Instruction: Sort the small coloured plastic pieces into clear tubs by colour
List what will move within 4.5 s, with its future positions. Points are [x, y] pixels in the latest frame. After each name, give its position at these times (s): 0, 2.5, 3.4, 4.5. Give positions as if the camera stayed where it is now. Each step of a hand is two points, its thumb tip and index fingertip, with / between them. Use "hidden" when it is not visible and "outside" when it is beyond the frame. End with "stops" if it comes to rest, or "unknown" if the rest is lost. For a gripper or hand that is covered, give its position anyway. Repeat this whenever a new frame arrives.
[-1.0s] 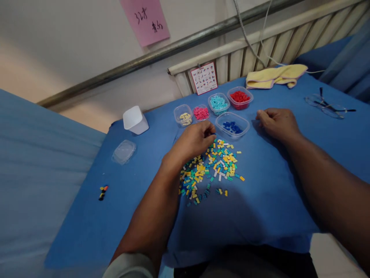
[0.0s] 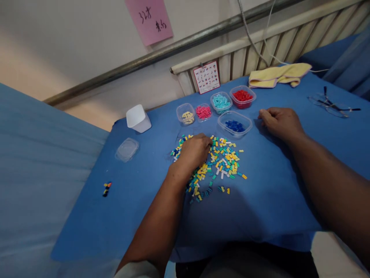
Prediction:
left hand: [208, 146]/[211, 147] [210, 135]/[212, 136] [198, 178]/[202, 176] [235, 159]/[214, 144]

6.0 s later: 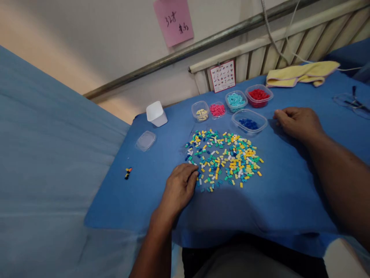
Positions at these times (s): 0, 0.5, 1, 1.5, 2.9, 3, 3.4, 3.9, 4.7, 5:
left hand: [198, 173]/[201, 168] [197, 178]/[203, 170] [195, 178]/[200, 174] [199, 180]/[205, 173] [203, 185]/[204, 187] [203, 186]/[204, 187] [199, 190]/[207, 187] [201, 194]/[209, 194] [210, 189]/[215, 194] [208, 182]/[212, 182]

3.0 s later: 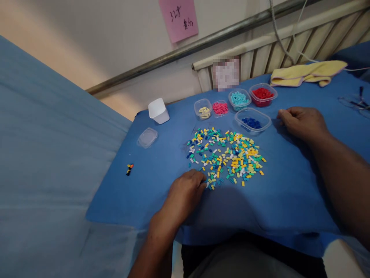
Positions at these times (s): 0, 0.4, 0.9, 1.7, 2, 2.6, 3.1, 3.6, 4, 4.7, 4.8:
left hand: [204, 184]/[205, 185] [200, 188]/[208, 185] [202, 191]/[209, 191] [211, 187]/[216, 192] [209, 179]/[214, 180] [205, 175]/[207, 172] [206, 175]/[211, 176] [212, 177]/[215, 179] [210, 172]/[214, 174] [239, 126]/[240, 125] [230, 136]/[232, 137]

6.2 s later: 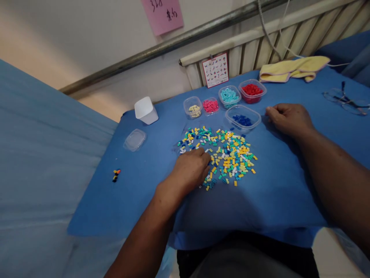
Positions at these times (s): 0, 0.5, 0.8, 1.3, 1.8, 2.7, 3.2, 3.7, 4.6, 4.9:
left hand: [209, 166]/[206, 166] [215, 164]/[213, 166] [216, 162]/[213, 167] [216, 166]/[216, 168] [234, 116]/[233, 115] [227, 153]/[227, 157] [225, 154]/[231, 153] [234, 108]/[231, 109] [231, 133]/[229, 135] [228, 131]/[227, 132]

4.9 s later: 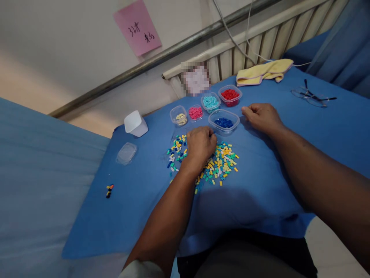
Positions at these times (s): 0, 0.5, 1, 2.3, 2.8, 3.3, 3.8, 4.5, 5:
left hand: [212, 136]/[212, 136] [215, 119]/[215, 115] [170, 133]/[172, 131] [175, 161]/[180, 159] [181, 166]/[186, 167] [189, 156]/[191, 158] [191, 159]/[196, 162] [191, 152]/[195, 151] [210, 121]/[214, 120]
right hand: [243, 109]/[245, 119] [235, 115]/[236, 123] [238, 111]/[236, 119] [245, 112]/[243, 117] [245, 113]/[244, 116] [243, 113]/[242, 117] [243, 113]/[242, 117] [240, 110]/[239, 116] [240, 109]/[239, 116]

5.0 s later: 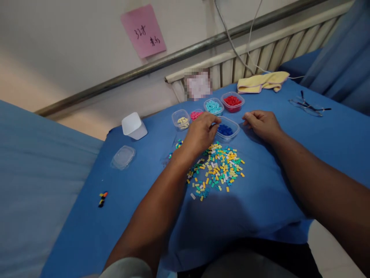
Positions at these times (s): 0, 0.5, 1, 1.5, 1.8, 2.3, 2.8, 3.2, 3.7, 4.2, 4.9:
left hand: [217, 124]/[221, 124] [181, 146]/[184, 144] [190, 151]/[191, 151] [185, 147]/[186, 147] [182, 150]/[183, 149] [182, 145]/[184, 148] [197, 142]/[197, 145] [217, 118]/[218, 115] [196, 144]/[198, 147] [190, 146]/[194, 141] [190, 150]/[197, 144]

